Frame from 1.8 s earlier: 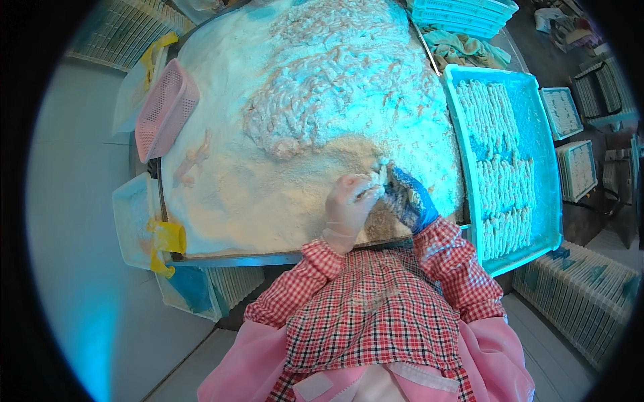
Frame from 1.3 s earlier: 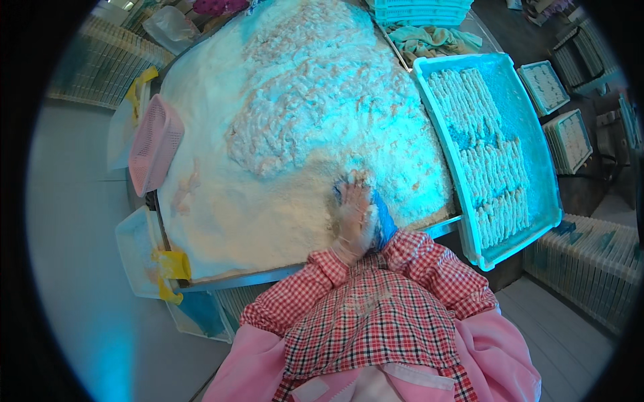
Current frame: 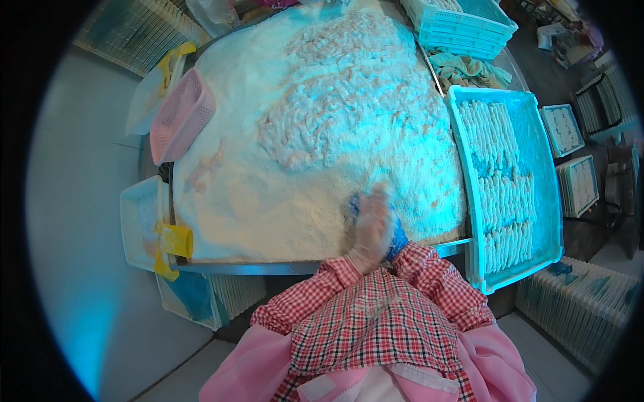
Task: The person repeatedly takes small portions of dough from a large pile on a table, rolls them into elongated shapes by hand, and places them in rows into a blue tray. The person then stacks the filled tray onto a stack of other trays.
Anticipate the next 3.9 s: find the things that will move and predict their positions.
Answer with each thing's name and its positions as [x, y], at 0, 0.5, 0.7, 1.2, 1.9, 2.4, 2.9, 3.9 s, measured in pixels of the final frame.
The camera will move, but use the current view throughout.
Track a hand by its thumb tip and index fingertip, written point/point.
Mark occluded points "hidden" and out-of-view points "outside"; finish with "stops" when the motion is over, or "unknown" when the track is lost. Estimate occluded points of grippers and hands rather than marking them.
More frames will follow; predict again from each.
flour-coated dough strip: [394, 210] [407, 213] [496, 228] [530, 242] hidden hidden hidden hidden
flour-coated dough strip: hidden hidden hidden hidden [325, 164] [318, 214] [335, 191] [364, 209]
left hand: [389, 215]/[383, 187] [383, 186]/[372, 160] [324, 162]/[315, 144] [311, 151]/[312, 139] [330, 173]/[331, 160] [310, 226]/[314, 217] [338, 201]/[337, 187] [359, 219]/[355, 201]
right hand: [391, 215]/[382, 197] [422, 204]/[410, 201] [508, 217]/[496, 215] [547, 234]/[537, 232] [478, 162]/[477, 148] [391, 184]/[390, 161] [396, 176]/[395, 155] [378, 212]/[378, 208]

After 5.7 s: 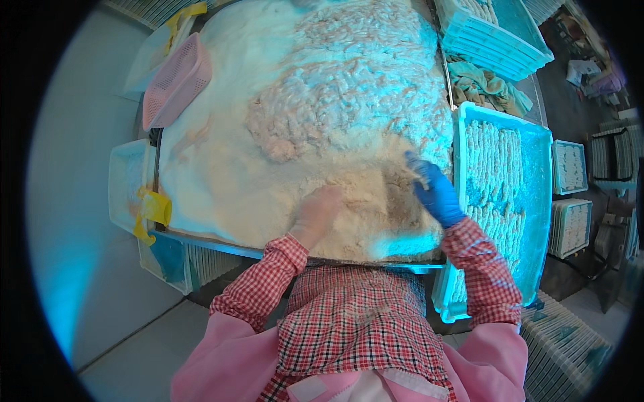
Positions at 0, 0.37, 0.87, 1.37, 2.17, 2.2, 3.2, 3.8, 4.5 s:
flour-coated dough strip: [347, 196] [329, 199] [304, 202] [304, 208] hidden hidden [357, 214] [366, 229] [505, 268]
left hand: [340, 206]/[339, 192] [310, 208]/[310, 193] [304, 208]/[302, 197] [296, 215]/[293, 204] [346, 209]/[341, 191] [343, 209]/[339, 190] [359, 204]/[355, 179] [360, 226]/[366, 202] [296, 116]/[302, 100]
right hand: [412, 181]/[409, 159] [363, 189]/[354, 171] [352, 171]/[353, 166] [330, 175]/[330, 168] [363, 188]/[352, 184] [362, 192]/[352, 189] [373, 204]/[358, 198] [384, 220]/[367, 209] [524, 266]/[513, 255]

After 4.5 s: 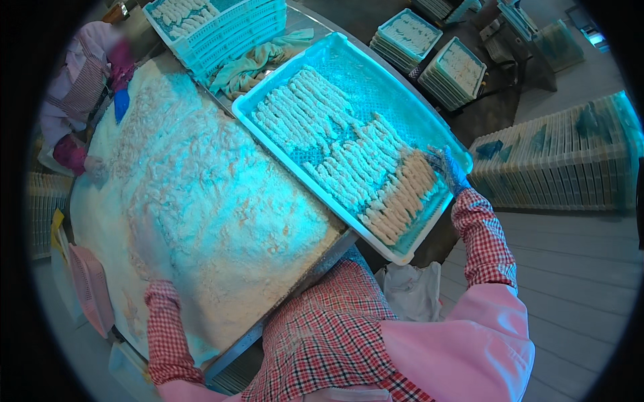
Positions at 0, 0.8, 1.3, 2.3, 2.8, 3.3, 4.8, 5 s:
flour-coated dough strip: hidden hidden [224, 252] [259, 265] [285, 248] [402, 120] hidden hidden
left hand: [155, 222]/[148, 207] [166, 232]/[166, 229] [220, 256]/[208, 247] [232, 257]/[217, 245] [261, 222]/[250, 201] [161, 216]/[158, 206] [235, 273]/[217, 262] [234, 257]/[213, 247]
right hand: [444, 148]/[427, 149] [363, 112]/[353, 110] [235, 237]/[223, 225] [248, 244]/[242, 244] [276, 221]/[258, 228] [409, 103]/[402, 106] [245, 253]/[242, 257] [245, 249]/[236, 251]

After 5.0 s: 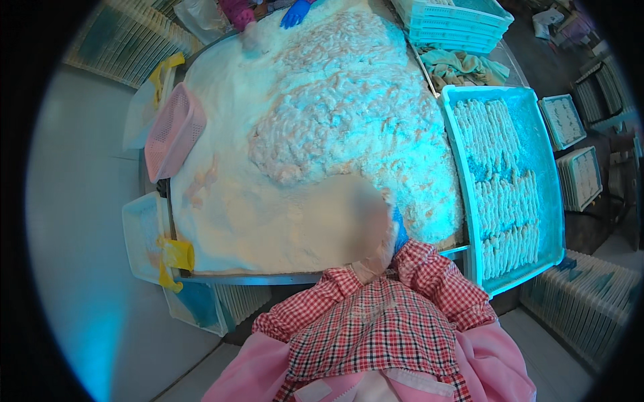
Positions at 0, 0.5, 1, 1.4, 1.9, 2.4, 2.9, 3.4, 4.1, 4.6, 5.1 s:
flour-coated dough strip: hidden hidden hidden hidden hidden [336, 215] [338, 202] [357, 205] [382, 204] [402, 203] [537, 146]
left hand: [368, 205]/[355, 184] [380, 155]/[371, 132] [321, 109]/[325, 99] [337, 199]/[331, 193] [343, 133]/[336, 132] [328, 217]/[321, 202] [340, 209]/[338, 197] [350, 210]/[340, 194] [384, 201]/[381, 178] [405, 159]/[396, 137] [336, 147]/[328, 132]
right hand: [377, 205]/[365, 201] [448, 209]/[437, 196] [558, 183]/[545, 178] [532, 179]/[533, 169] [376, 200]/[368, 179] [349, 222]/[352, 186] [375, 210]/[370, 188] [366, 214]/[362, 189] [401, 213]/[393, 187] [406, 176]/[388, 172] [538, 126]/[528, 127]

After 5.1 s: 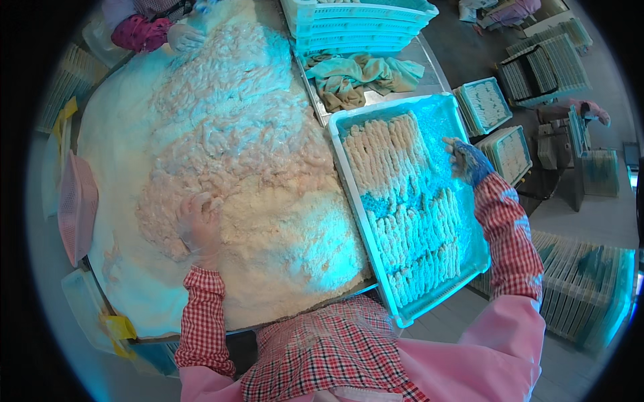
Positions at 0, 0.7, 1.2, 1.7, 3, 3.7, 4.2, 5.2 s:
flour-coated dough strip: hidden [248, 252] [226, 255] [234, 268] [280, 272] [319, 266] [460, 201] [433, 165]
left hand: [216, 208]/[203, 195] [240, 261]/[243, 246] [232, 274]/[237, 263] [233, 270]/[227, 261] [270, 260]/[256, 237] [298, 231]/[279, 199] [239, 155]/[238, 145] [257, 247]/[252, 235]
right hand: [454, 137]/[442, 138] [442, 169]/[442, 151] [281, 233]/[273, 213] [251, 237]/[248, 226] [294, 255]/[277, 249] [328, 251]/[308, 248] [476, 190]/[463, 186] [435, 162]/[441, 151]

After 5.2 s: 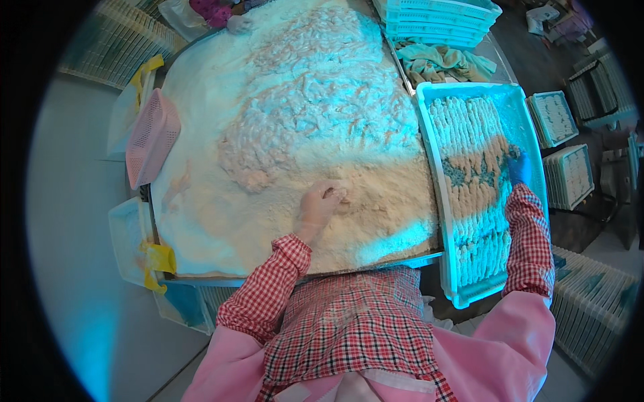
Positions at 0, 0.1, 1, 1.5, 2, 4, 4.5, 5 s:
flour-coated dough strip: [343, 197] [334, 182] [319, 208] [349, 227] [382, 241] hidden hidden hidden
flour-coated dough strip: hidden hidden hidden hidden hidden [342, 199] [329, 200] [351, 219]
left hand: [337, 193]/[335, 181] [333, 187]/[330, 176] [322, 211]/[322, 202] [343, 227]/[340, 208] [380, 211]/[379, 185] [333, 209]/[324, 184] [325, 205]/[328, 189] [344, 228]/[341, 209]
right hand: [507, 155]/[513, 146] [514, 160]/[518, 151] [354, 229]/[354, 220] [351, 213]/[347, 214] [395, 217]/[381, 203] [357, 204]/[355, 178] [353, 247]/[349, 235] [355, 208]/[350, 206]

